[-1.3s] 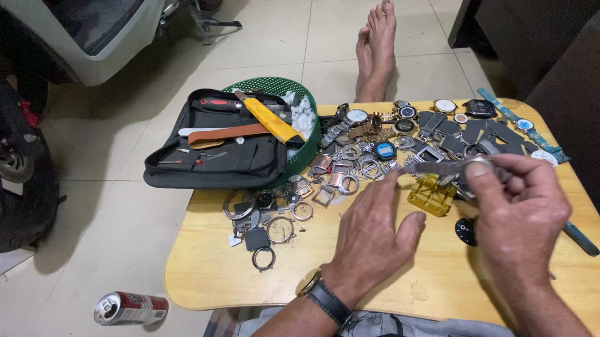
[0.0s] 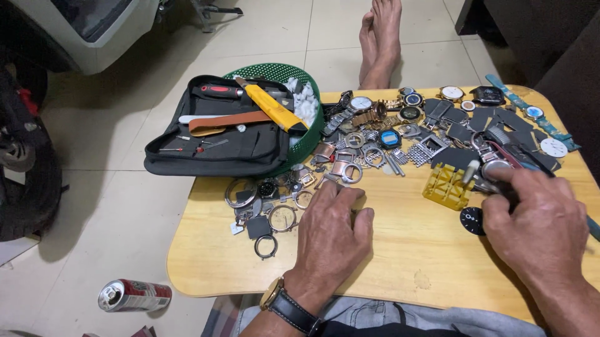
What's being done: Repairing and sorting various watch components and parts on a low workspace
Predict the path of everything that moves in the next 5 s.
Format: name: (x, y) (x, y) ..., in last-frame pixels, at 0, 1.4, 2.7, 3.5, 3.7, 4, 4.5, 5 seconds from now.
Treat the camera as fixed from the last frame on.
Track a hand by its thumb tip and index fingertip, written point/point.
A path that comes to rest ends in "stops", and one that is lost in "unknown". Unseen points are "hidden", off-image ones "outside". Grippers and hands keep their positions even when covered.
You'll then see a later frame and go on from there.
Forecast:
yellow plastic watch band holder: (448, 186) (551, 125) (523, 137) stops
small metal hammer: (487, 186) hidden (492, 172) (521, 172) (543, 153) (537, 147) (467, 176) (518, 203)
silver watch with metal band: (495, 167) (500, 178) stops
left hand: (364, 212)/(360, 197) (491, 207)/(465, 161) (478, 221)/(465, 204) (479, 225)/(466, 199) (478, 224)/(468, 196) (474, 214)/(466, 187) (408, 195)/(408, 182) (364, 208)/(361, 204)
right hand: (502, 198)/(497, 176) (571, 118)/(586, 122) (482, 183)/(504, 172) (496, 195)/(517, 183) (507, 172)/(523, 153) (504, 159)/(519, 144) (475, 179)/(473, 162) (402, 203)/(400, 191)

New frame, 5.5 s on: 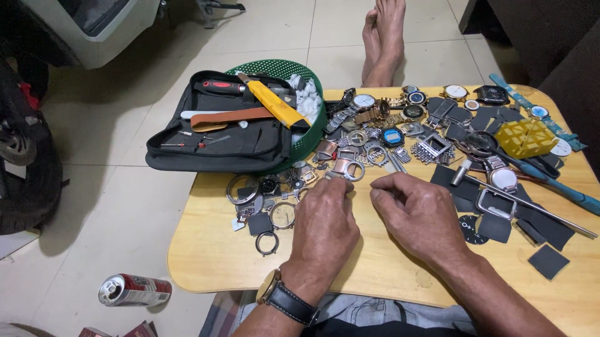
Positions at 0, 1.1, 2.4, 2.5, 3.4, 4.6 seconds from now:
round silver watch case: (354, 171) (355, 169) (374, 178) (376, 179) (379, 184) hidden
folded dark sandpaper piece with yellow backing: hidden hidden hidden hidden (532, 218) (546, 192)
left hand: (347, 202)/(350, 193) (352, 172)/(342, 169) (380, 184)/(379, 167) (380, 184)/(380, 170) (385, 188)/(385, 176) (381, 191)/(401, 181)
right hand: (377, 198)/(375, 192) (413, 173)/(423, 169) (469, 227)/(486, 215) (488, 225)/(500, 213) (544, 231)/(547, 212) (564, 191)/(561, 185)

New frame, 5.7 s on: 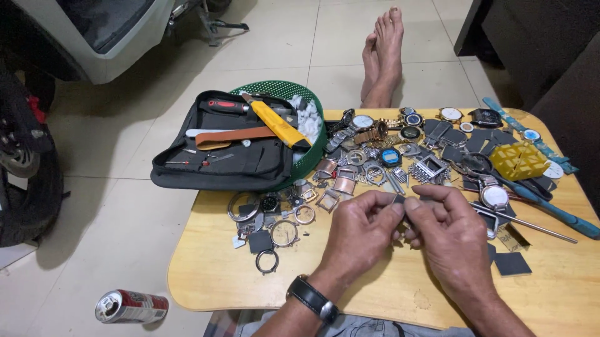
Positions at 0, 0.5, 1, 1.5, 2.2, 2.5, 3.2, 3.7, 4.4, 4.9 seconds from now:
round silver watch case: (397, 217) (395, 209) (392, 201) (395, 205) (400, 209) (394, 209) (393, 209) (391, 205) (394, 205) (389, 206)
left hand: (400, 213)/(405, 210) (392, 205)/(397, 200) (385, 200)/(390, 188) (389, 208)/(392, 197) (390, 211)/(391, 198) (388, 210)/(391, 199) (383, 206)/(388, 197) (379, 205)/(384, 195) (381, 204)/(384, 193) (384, 207)/(383, 188)
right hand: (411, 210)/(415, 192) (401, 207)/(399, 198) (402, 196)/(400, 194) (410, 202)/(412, 182) (411, 190)/(423, 185) (408, 194)/(413, 180) (407, 193)/(416, 176) (403, 190)/(416, 175) (408, 186)/(413, 174) (396, 192)/(401, 179)

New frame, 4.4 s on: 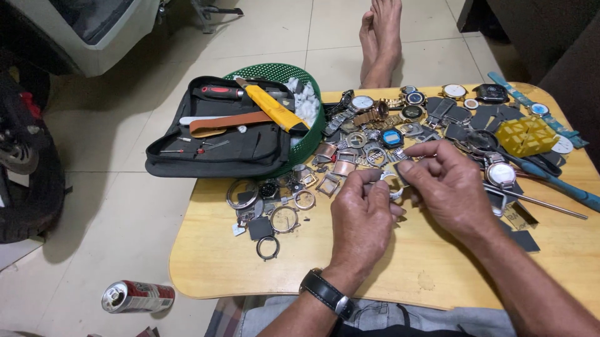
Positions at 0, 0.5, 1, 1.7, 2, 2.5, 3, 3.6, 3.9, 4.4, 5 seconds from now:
folded dark sandpaper piece with yellow backing: (400, 169) (387, 176) (389, 177) (398, 168) (384, 172) (390, 175) (394, 180) (394, 173) stops
left hand: (378, 184)/(381, 174) (381, 187)/(380, 169) (372, 184)/(377, 171) (382, 191)/(383, 176) (379, 187)/(381, 174) (382, 189)/(374, 164) (380, 190)/(379, 168) (385, 191)/(387, 179) (385, 191)/(388, 179) (387, 190)/(391, 183) (386, 191)/(385, 181)
right hand: (405, 165)/(411, 153) (393, 172)/(398, 158) (396, 173)/(407, 153) (393, 169)/(403, 154) (387, 174)/(384, 156) (397, 172)/(400, 155) (395, 184)/(403, 157) (399, 171)/(409, 156) stops

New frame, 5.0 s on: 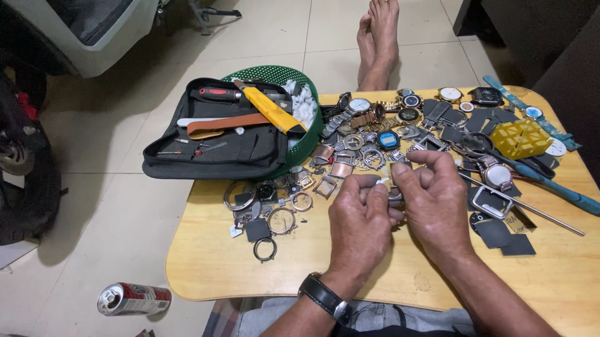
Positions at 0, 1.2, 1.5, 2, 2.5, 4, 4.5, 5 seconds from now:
round silver watch case: (391, 191) (397, 196) (397, 195) (394, 200) (389, 187) (392, 187) (405, 192) (403, 193)
left hand: (384, 192)/(384, 182) (389, 193)/(387, 179) (390, 192)/(390, 184) (381, 187)/(376, 169) (380, 189)/(374, 164) (383, 185)/(382, 181) (397, 189)/(395, 187) (394, 189)/(391, 185)
right hand: (398, 172)/(408, 156) (398, 172)/(404, 157) (397, 170)/(404, 156) (395, 176)/(395, 160) (401, 177)/(402, 160) (403, 179)/(406, 157) (415, 172)/(406, 160) (413, 177)/(407, 162)

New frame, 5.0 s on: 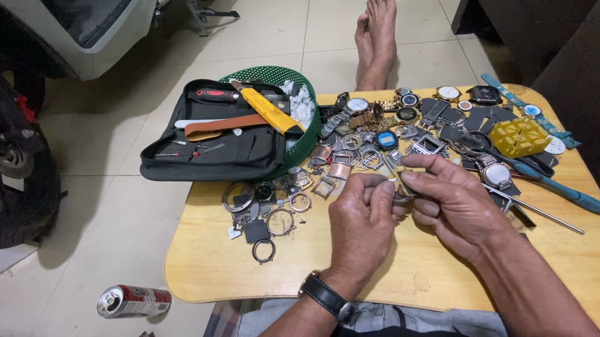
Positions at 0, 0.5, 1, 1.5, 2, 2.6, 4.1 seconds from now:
round silver watch case: (401, 193) (406, 195) (410, 200) (412, 201) (401, 193) stops
folded dark sandpaper piece with yellow backing: (397, 177) (400, 182) (404, 188) (412, 193) (409, 178) (409, 175) (404, 172)
left hand: (393, 188)/(389, 184) (396, 192)/(394, 189) (400, 200)/(393, 195) (404, 202)/(397, 200) (391, 188)/(391, 184) stops

